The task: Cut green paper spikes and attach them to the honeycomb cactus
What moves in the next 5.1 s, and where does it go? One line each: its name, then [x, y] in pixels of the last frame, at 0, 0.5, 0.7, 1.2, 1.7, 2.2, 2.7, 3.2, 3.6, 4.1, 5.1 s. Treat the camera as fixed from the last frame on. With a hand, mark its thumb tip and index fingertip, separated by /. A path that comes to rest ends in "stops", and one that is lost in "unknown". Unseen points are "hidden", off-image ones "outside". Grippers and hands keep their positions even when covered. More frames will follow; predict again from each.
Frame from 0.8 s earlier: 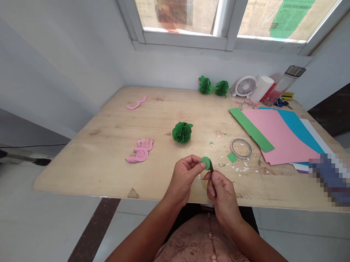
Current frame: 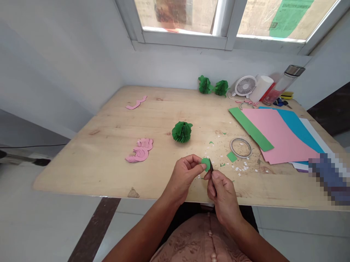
blue-handled thread snips: [213, 178] [213, 178] [214, 177] [220, 169] [223, 165] [215, 176] [214, 176] [213, 176] [213, 177] stops
left hand: [208, 165]/[205, 168] [206, 163]/[203, 165] [206, 163]/[202, 163] [209, 170]/[209, 162] [209, 169]/[205, 161] [206, 160]/[201, 162] [210, 161]/[206, 164] [210, 161]/[206, 165] [210, 162]/[205, 165] [207, 161]/[203, 163] [209, 167]/[207, 163]
right hand: [214, 172]/[206, 180] [213, 172]/[206, 182] [214, 171]/[207, 179] [217, 167]/[212, 173] [212, 165]/[214, 167] [217, 168]/[207, 175] [216, 170]/[210, 185] [216, 170]/[206, 178] [215, 171]/[206, 179] stops

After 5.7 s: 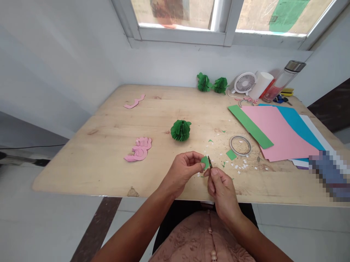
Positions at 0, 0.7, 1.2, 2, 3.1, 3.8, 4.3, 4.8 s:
blue-handled thread snips: [212, 175] [220, 162] [218, 163] [212, 177] [213, 175] [218, 163] [217, 160] [213, 173]
left hand: [209, 165]/[207, 162] [204, 165]/[205, 156] [208, 165]/[204, 168] [207, 161]/[203, 166] [206, 161]/[203, 164] [205, 165]/[205, 166] [207, 168]/[205, 168] [204, 159]/[202, 159]
right hand: [213, 169]/[206, 177] [210, 164]/[212, 166] [208, 164]/[210, 168] [212, 169]/[204, 177] [215, 168]/[205, 175] [209, 167]/[211, 168] [209, 165]/[211, 167] [214, 166]/[205, 172]

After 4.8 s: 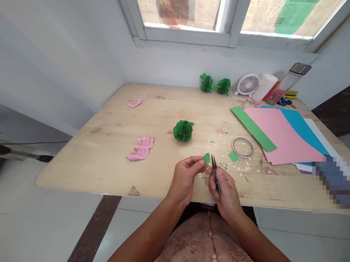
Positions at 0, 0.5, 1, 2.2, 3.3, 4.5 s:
right hand: [217, 168]/[207, 174] [216, 168]/[213, 183] [217, 167]/[214, 183] [216, 169]/[212, 183] [215, 170]/[207, 178] [216, 167]/[209, 175]

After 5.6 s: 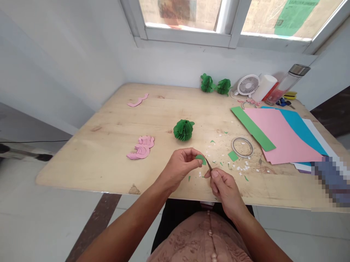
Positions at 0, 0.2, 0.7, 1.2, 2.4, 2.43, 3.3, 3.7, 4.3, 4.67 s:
small green paper spike: [201, 159] [201, 158] [202, 159] [202, 158] [207, 165] [207, 165] [210, 168] [211, 167] [205, 160] [207, 161]
blue-handled thread snips: [213, 175] [213, 175] [212, 175] [212, 175] [218, 167] [218, 167] [222, 164] [220, 166] [215, 175] [214, 175]
left hand: [206, 162]/[205, 160] [206, 162]/[206, 159] [206, 162]/[206, 159] [207, 162]/[207, 159] [212, 168]/[209, 157] [211, 167]/[208, 156] [212, 171]/[208, 172] [211, 167]/[207, 165] [207, 160]/[202, 162] [209, 162]/[203, 163]
right hand: [212, 171]/[206, 179] [212, 171]/[205, 179] [212, 171]/[205, 179] [212, 170]/[205, 179] [209, 168]/[211, 170] [209, 168]/[210, 170] [212, 167]/[213, 168] [210, 168]/[212, 171] [218, 167]/[206, 174] [217, 168]/[206, 174]

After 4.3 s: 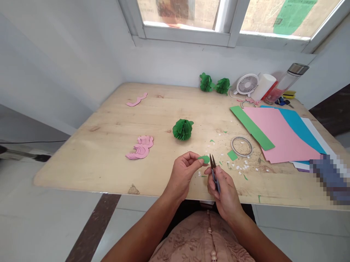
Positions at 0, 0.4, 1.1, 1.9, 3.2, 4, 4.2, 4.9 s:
small green paper spike: [205, 159] [206, 161] [206, 161] [203, 162] [197, 158] [191, 150] [194, 150] [198, 151]
blue-handled thread snips: [214, 175] [214, 174] [213, 175] [212, 177] [213, 170] [210, 170] stops
left hand: [206, 160]/[201, 161] [208, 161]/[203, 163] [208, 162]/[203, 164] [206, 162]/[200, 163] [198, 158]/[194, 159] [190, 152]/[189, 152] [192, 153]/[192, 154] [196, 151]/[197, 153]
right hand: [217, 167]/[206, 174] [217, 167]/[206, 174] [216, 168]/[206, 175] [212, 172]/[205, 180] [208, 173]/[209, 172] [209, 173]/[208, 166] [210, 169]/[208, 162] [202, 150]/[202, 151]

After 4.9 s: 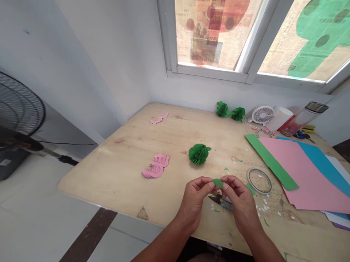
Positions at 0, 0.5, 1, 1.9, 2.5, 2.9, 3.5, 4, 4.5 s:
small green paper spike: [218, 183] [218, 170] [222, 162] [223, 164] [223, 164] [222, 165] [222, 164] [223, 161] [219, 155]
left hand: [216, 183]/[216, 185] [213, 177]/[211, 172] [200, 163]/[199, 161] [200, 158]/[198, 160] [197, 158]/[196, 158] [197, 158]/[195, 155] [194, 157]/[196, 157] [198, 158]/[198, 160] [198, 160]/[199, 162]
right hand: [222, 182]/[220, 182] [222, 170]/[221, 175] [225, 162]/[224, 165] [227, 164]/[225, 167] [226, 165]/[225, 168] [226, 165]/[224, 167] [226, 164]/[225, 167] [226, 162]/[225, 164] [223, 157]/[220, 159]

